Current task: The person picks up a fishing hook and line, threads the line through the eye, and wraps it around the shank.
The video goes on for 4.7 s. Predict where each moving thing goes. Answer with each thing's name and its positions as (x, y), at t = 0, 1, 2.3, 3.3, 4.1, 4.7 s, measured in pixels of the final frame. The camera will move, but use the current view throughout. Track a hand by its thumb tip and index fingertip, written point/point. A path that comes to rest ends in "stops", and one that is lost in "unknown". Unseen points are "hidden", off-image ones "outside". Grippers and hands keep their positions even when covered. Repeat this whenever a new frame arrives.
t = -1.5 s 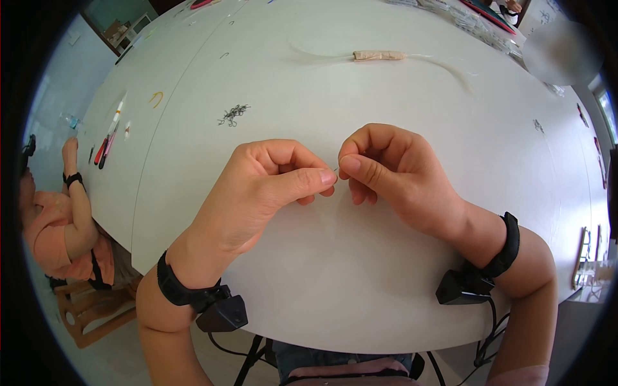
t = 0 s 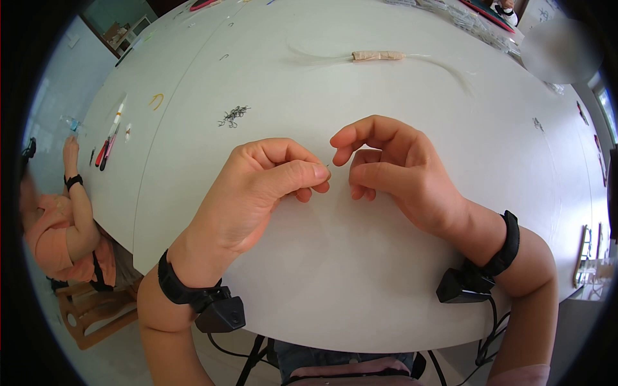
right hand: (355, 161)/(340, 149) (347, 152)/(343, 159) (343, 165)/(341, 171) (343, 168)/(338, 165) (345, 162)/(343, 167) (343, 163)/(340, 166)

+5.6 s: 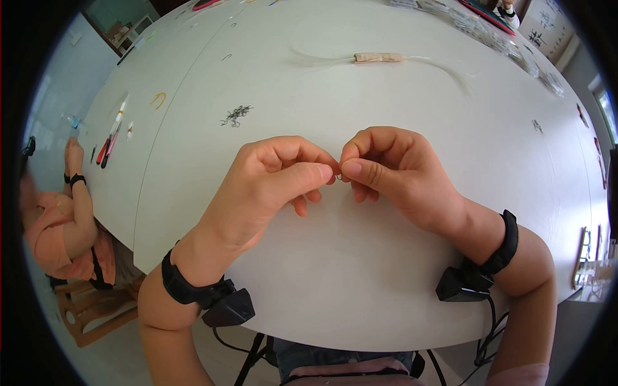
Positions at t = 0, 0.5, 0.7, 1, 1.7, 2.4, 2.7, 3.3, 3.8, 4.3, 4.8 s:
small metal fishing hook: (338, 178) (334, 165) (332, 159) (330, 152) (319, 137) (279, 115) hidden hidden hidden hidden hidden
clear fishing line strand: (340, 175) (340, 158) (340, 150) (340, 141) hidden hidden hidden hidden hidden hidden hidden
left hand: (325, 167)/(330, 171) (335, 179)/(333, 184) (332, 174)/(331, 181) (320, 157)/(322, 164) (304, 140)/(311, 150) (272, 118)/(280, 128) (272, 119)/(279, 129) unknown
right hand: (345, 165)/(345, 170) (345, 168)/(345, 173) (347, 169)/(341, 163) (364, 173)/(341, 117) (326, 218)/(305, 180) (293, 219)/(284, 220) (374, 169)/(356, 183) (493, 101)/(497, 134) (538, 83)/(541, 105) (523, 69)/(491, 70) (508, 75)/(495, 58)

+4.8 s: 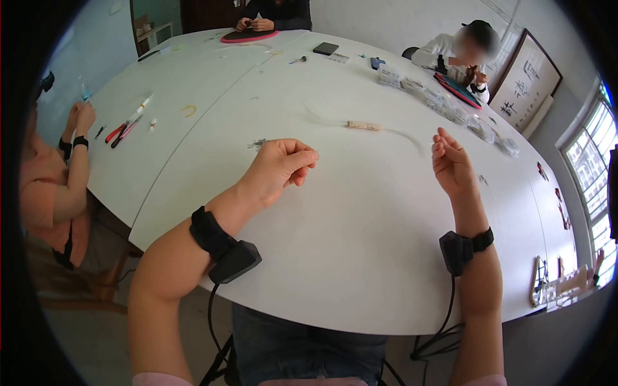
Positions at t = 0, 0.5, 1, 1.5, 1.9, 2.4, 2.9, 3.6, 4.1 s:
small metal fishing hook: hidden (339, 170) (342, 176) (330, 162) (321, 153) (347, 179) (346, 179) (351, 195) (355, 202)
left hand: (315, 153)/(315, 159) (333, 169)/(334, 175) (338, 177)/(337, 186) (324, 163)/(325, 169) (315, 153)/(314, 162) (341, 180)/(344, 186) (340, 177)/(344, 182) (344, 193)/(348, 198) (348, 201)/(351, 204)
right hand: (448, 138)/(441, 128) (340, 215)/(322, 180) (344, 220)/(346, 230) (421, 177)/(418, 196) (407, 158)/(386, 168) (381, 189)/(376, 192) (379, 180)/(365, 165) (363, 195)/(355, 188) (374, 196)/(373, 203)

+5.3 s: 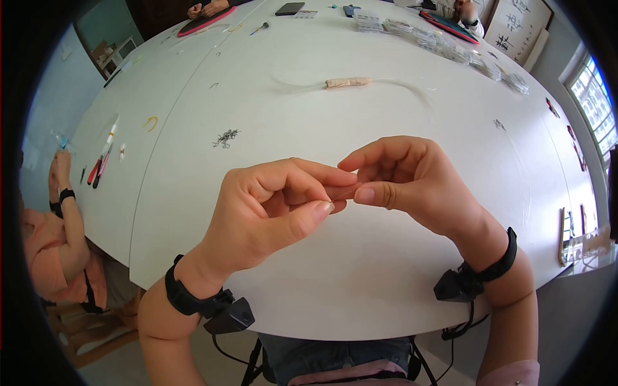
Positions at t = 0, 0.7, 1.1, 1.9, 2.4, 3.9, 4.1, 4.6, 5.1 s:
small metal fishing hook: (331, 203) (312, 169) (321, 183) (337, 210) (337, 216) (339, 209) (338, 209) stops
left hand: (322, 205)/(325, 207) (302, 173)/(310, 178) (310, 183)/(313, 192) (324, 216)/(320, 216) (322, 224)/(317, 224) (321, 223)/(331, 203) (324, 218)/(333, 197) (330, 214)/(326, 212) (324, 213)/(319, 213)
right hand: (357, 191)/(348, 171) (363, 172)/(367, 180) (364, 167)/(365, 174) (358, 197)/(360, 196) (355, 191)/(355, 193) (350, 205)/(353, 208) stops

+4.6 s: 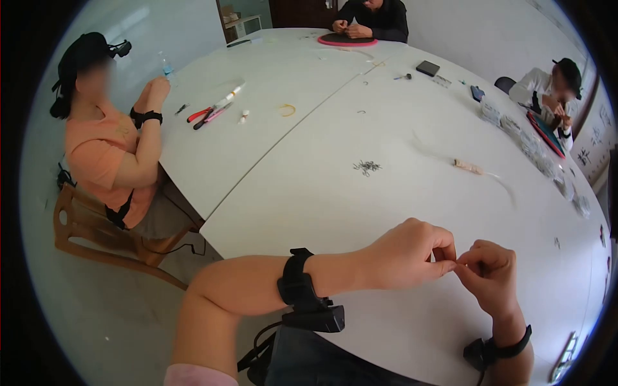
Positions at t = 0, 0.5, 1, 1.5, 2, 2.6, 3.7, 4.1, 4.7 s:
left hand: (452, 267)/(446, 264) (447, 265)/(440, 264) (448, 265)/(441, 266) (450, 263)/(442, 265) (451, 265)/(443, 265) (452, 256)/(449, 257) (460, 254)/(449, 258) (459, 258)/(449, 259) (452, 258)/(451, 261)
right hand: (457, 269)/(459, 268) (457, 268)/(460, 268) (459, 267)/(462, 267) (459, 263)/(461, 267) (454, 269)/(455, 264) (473, 263)/(463, 249) (466, 262)/(462, 248) (463, 259)/(457, 256) (464, 258)/(460, 262)

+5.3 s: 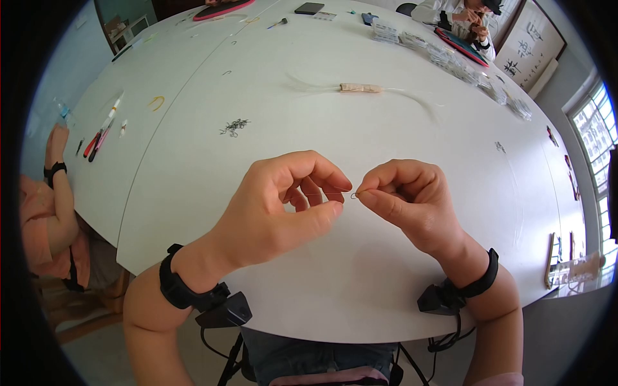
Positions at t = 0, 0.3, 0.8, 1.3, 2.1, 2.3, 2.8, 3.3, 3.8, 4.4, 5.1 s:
left hand: (326, 209)/(340, 192) (339, 210)/(340, 200) (330, 202)/(329, 204) (330, 200)/(329, 202) (330, 200)/(328, 201) (331, 202)/(330, 202) (337, 211)/(334, 209) (329, 210)/(340, 197) (342, 210)/(341, 207) (339, 220)/(344, 210) (334, 215)/(339, 207)
right hand: (363, 193)/(360, 196) (362, 200)/(359, 203) (366, 193)/(352, 170) (381, 184)/(364, 153) (377, 203)/(361, 164) (356, 206)/(351, 189) (358, 206)/(359, 206) (365, 193)/(360, 198) (361, 197)/(359, 202) (364, 201)/(360, 204) (358, 210)/(357, 211)

